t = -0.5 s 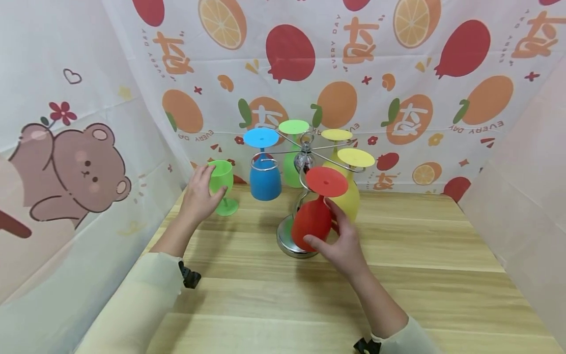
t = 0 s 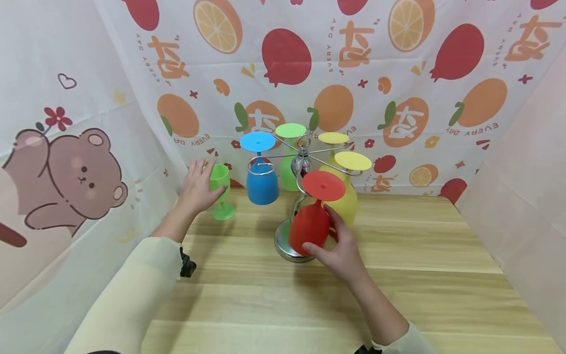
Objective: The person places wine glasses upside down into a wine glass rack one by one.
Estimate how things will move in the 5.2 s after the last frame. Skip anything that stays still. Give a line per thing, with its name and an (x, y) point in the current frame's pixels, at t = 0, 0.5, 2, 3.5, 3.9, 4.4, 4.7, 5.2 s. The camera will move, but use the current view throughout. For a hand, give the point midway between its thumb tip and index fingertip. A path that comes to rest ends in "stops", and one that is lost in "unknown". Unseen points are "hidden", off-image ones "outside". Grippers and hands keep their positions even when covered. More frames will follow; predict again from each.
green plastic wine glass: (220, 185) (222, 185) (219, 194) (224, 225) (226, 227) (221, 225) (223, 227) (227, 229)
left hand: (204, 173) (213, 172) (212, 181) (211, 204) (203, 203) (189, 203) (190, 205) (194, 208)
right hand: (298, 224) (299, 225) (298, 225) (308, 229) (310, 231) (309, 231) (308, 231) (312, 236)

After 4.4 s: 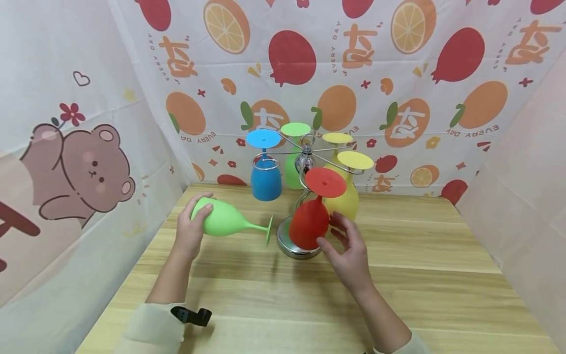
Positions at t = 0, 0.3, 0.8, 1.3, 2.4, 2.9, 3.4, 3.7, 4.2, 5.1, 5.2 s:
green plastic wine glass: (227, 219) (230, 221) (234, 223) (241, 226) (256, 234) (264, 244) (268, 246) (271, 246) stops
left hand: (196, 199) (197, 201) (200, 203) (207, 205) (229, 215) (238, 227) (244, 228) (245, 230) (247, 232) (252, 239) (250, 236)
right hand: (311, 226) (311, 227) (314, 231) (309, 237) (255, 249) (250, 253) (253, 250) (255, 248) (262, 243) (257, 246) (256, 248)

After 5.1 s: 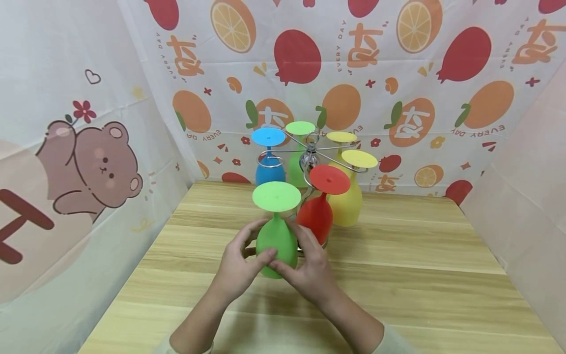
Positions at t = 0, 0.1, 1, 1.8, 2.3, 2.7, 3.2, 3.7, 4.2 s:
green plastic wine glass: (277, 240) (275, 239) (274, 222) (271, 202) (274, 198) (277, 196) (280, 191) stops
left hand: (257, 234) (255, 232) (258, 220) (256, 198) (259, 194) (262, 191) (266, 187) stops
right hand: (261, 242) (261, 244) (265, 235) (308, 222) (304, 218) stops

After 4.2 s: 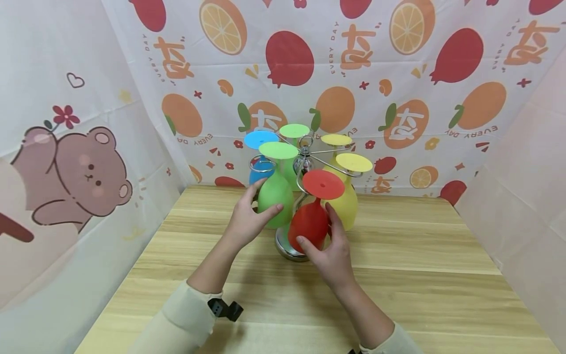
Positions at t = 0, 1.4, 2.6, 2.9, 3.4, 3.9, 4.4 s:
green plastic wine glass: (276, 194) (262, 199) (266, 208) stops
left hand: (260, 191) (243, 195) (248, 204) stops

